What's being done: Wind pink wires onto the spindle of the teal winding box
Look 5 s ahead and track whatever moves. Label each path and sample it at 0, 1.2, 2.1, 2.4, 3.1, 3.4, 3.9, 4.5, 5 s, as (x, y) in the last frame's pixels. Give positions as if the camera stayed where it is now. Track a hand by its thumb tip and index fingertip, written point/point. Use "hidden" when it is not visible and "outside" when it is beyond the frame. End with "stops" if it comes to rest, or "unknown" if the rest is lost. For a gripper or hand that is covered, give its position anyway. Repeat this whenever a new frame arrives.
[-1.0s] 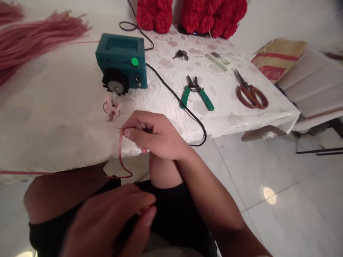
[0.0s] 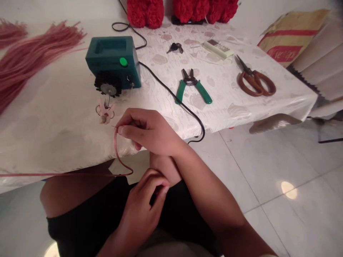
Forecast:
single pink wire: (107, 175) outside outside outside outside outside outside outside outside
left hand: (163, 183)/(169, 188) (99, 145)/(103, 133) (103, 163)/(98, 180) (96, 163)/(98, 175) (85, 183)/(96, 197) (75, 211)/(83, 222) (92, 197)/(95, 209) (96, 178)/(105, 187) (95, 170)/(96, 192)
right hand: (118, 129)/(122, 135) (109, 142)/(115, 147) (108, 168)/(110, 176) (101, 166)/(97, 171) (89, 190)/(89, 199) (78, 200)/(73, 217) (96, 183)/(90, 193) (98, 169)/(95, 178) (108, 144)/(91, 141)

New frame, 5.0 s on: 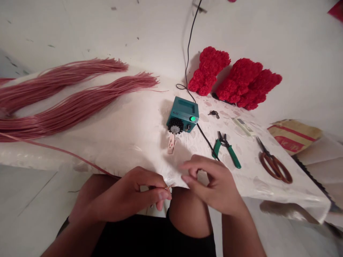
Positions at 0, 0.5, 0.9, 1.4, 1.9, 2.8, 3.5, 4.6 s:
single pink wire: (98, 168) (95, 166) (96, 166) (100, 166) (88, 167) (111, 168) (111, 169) (106, 169)
left hand: (170, 192)/(162, 213) (167, 169)/(164, 181) (167, 164)/(169, 170) (168, 163)/(168, 171) (166, 164)/(164, 178) (167, 215)/(161, 224) (170, 199)/(163, 218) (168, 200)/(165, 219)
right hand: (183, 175)/(178, 170) (177, 142)/(169, 136) (176, 139)/(168, 131) (175, 139)/(168, 132) (178, 142)/(169, 130) (163, 205)/(174, 214) (176, 192)/(178, 209) (172, 200)/(172, 204)

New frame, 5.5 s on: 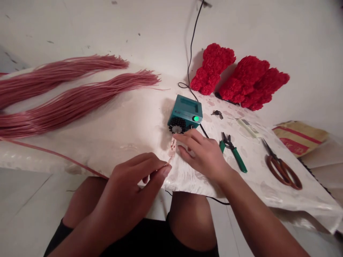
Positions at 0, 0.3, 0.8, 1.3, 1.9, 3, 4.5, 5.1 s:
single pink wire: (92, 170) (92, 171) (94, 171) (96, 174) (97, 174) (91, 174) (96, 175) (83, 170)
left hand: (166, 168)/(163, 184) (165, 166)/(166, 176) (166, 165)/(166, 175) (168, 164)/(168, 173) (170, 160)/(169, 172) (163, 226)/(163, 242) (162, 229)/(162, 253) (167, 175)/(168, 187)
right hand: (181, 146)/(175, 137) (179, 140)/(171, 135) (179, 140)/(171, 135) (179, 140)/(170, 135) (178, 140)/(170, 134) (171, 238)/(161, 230) (183, 199)/(194, 213) (171, 133)/(176, 153)

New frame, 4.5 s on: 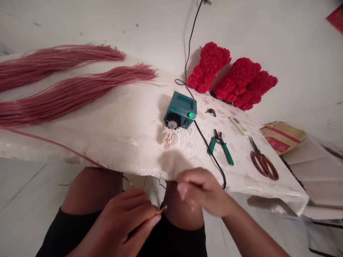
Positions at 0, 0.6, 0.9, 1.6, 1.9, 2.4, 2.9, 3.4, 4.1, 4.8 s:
single pink wire: (95, 163) (83, 158) (83, 159) (87, 158) (92, 159) (102, 159) (120, 163) (124, 163) (124, 162) (121, 162)
left hand: (156, 209)/(156, 228) (162, 164)/(163, 175) (159, 161)/(160, 171) (162, 160)/(162, 170) (163, 158)/(164, 167) (166, 157)/(164, 169) (167, 156)/(167, 165) (170, 155)/(167, 163) (169, 151)/(167, 158) (170, 151)/(165, 158)
right hand: (176, 184)/(185, 196) (166, 127)/(171, 146) (166, 125)/(171, 144) (165, 128)/(173, 144) (167, 127)/(174, 143) stops

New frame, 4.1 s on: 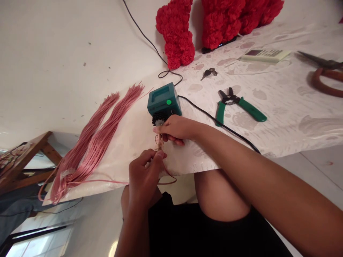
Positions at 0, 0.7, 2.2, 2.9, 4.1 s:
single pink wire: (118, 181) (116, 182) (112, 185) (111, 184) (108, 185)
left hand: (161, 152)/(166, 158) (161, 151)/(165, 159) (158, 154)/(165, 162) (158, 154)/(162, 167) (156, 159)/(161, 172)
right hand: (150, 131)/(166, 141) (153, 130)/(166, 140) (161, 108)/(171, 118) (163, 103)/(167, 100) (164, 100)/(167, 100)

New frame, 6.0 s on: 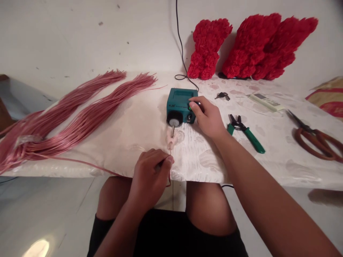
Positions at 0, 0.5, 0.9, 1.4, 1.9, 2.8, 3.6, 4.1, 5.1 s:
single pink wire: (107, 171) (114, 171) stops

